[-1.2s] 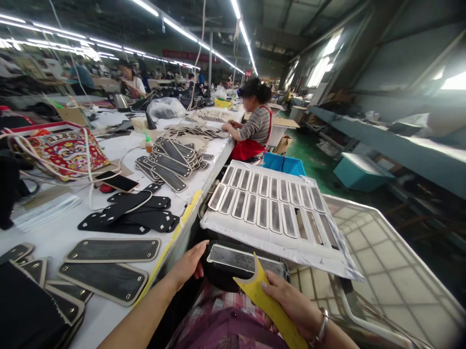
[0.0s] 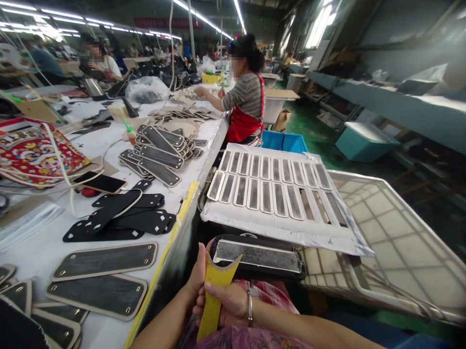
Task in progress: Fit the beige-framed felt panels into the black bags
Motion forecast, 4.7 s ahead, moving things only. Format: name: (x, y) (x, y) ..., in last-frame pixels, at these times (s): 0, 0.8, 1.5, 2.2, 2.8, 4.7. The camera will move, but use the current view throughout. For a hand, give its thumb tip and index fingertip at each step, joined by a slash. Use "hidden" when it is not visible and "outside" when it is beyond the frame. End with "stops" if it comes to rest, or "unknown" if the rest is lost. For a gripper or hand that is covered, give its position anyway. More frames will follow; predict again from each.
black bag: (255, 259) (259, 256) (258, 255) (261, 255) (269, 261) (257, 262)
yellow forked scraper tool: (215, 291) (221, 281) (220, 280) (228, 274) (231, 282) hidden
left hand: (202, 242)/(217, 237) (208, 237)/(219, 235) (211, 236)/(218, 234) (221, 234)/(222, 240) (243, 236)/(234, 242) (213, 244)/(219, 236)
right hand: (208, 281)/(202, 296) (212, 275)/(208, 293) (212, 271)/(202, 287) (219, 265)/(211, 281) (218, 271)/(219, 275) (307, 236)/(312, 237)

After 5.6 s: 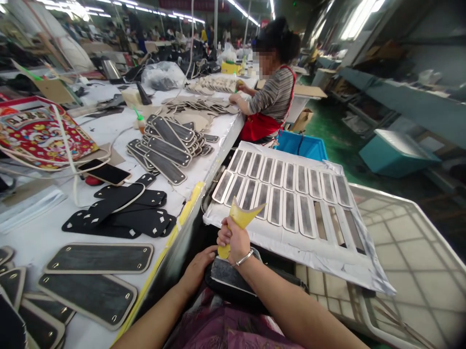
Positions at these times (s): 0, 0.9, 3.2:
yellow forked scraper tool: (236, 225) (221, 225) hidden
left hand: (214, 252)/(224, 248) (211, 248)/(223, 248) (258, 322)/(248, 261)
right hand: (227, 216)/(225, 223) (209, 221)/(209, 228) unknown

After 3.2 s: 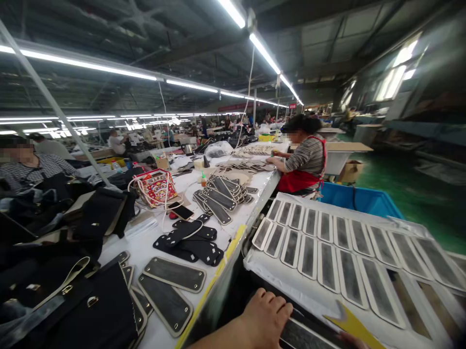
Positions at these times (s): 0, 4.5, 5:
black bag: (306, 332) outside outside
black base panel with metal studs: (175, 274) (303, 344) (304, 343)
left hand: outside/(293, 307) (259, 297)/(248, 306) (256, 295)/(247, 304)

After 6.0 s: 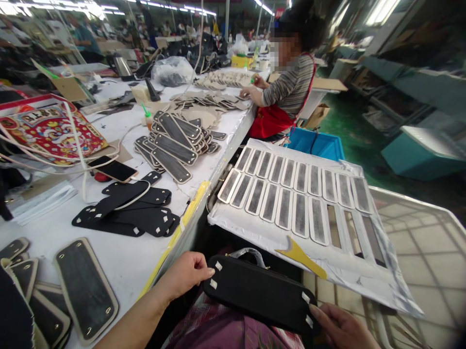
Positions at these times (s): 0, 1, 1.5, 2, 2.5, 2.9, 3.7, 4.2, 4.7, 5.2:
black bag: (256, 318) (242, 287) (245, 291) (247, 294) (258, 299) (259, 296) (256, 301) (258, 297) (256, 293) (241, 292)
black base panel with metal studs: (260, 294) (253, 293) (259, 296) (259, 298) (263, 293) (259, 292) (257, 298) (260, 295) (256, 287) (245, 293)
left hand: (213, 270)/(203, 276) (297, 333)/(306, 289) (303, 329)/(310, 293) (306, 326)/(309, 294) (218, 272)/(210, 263) (211, 268)/(202, 277) (207, 282)/(208, 264) (212, 268)/(202, 279) (210, 264)/(199, 273) (263, 287)/(260, 269)
right hand: (309, 305)/(319, 327) (319, 315)/(326, 332) (315, 315)/(331, 334) (319, 316)/(319, 292) (297, 300)/(305, 272) (222, 302)/(218, 267) (220, 323)/(214, 278) (223, 315)/(221, 269) (218, 297)/(217, 262) (275, 277)/(279, 283)

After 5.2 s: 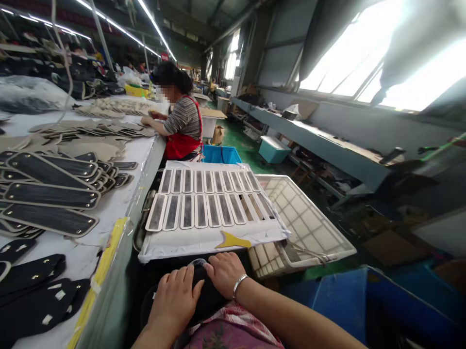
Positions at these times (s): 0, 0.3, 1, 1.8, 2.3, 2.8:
black bag: (188, 299) (201, 291) (210, 288) (197, 289) (193, 294) (195, 295)
black base panel with metal studs: (189, 295) (201, 287) (210, 284) (199, 288) (194, 293) (204, 291)
left hand: (200, 278)/(197, 266) (203, 292)/(193, 266) (198, 316)/(192, 270) (234, 292)/(228, 260) (242, 282)/(237, 261) (243, 292)/(241, 264)
right hand: (207, 263)/(214, 267) (206, 267)/(208, 262) (230, 302)/(218, 258) unknown

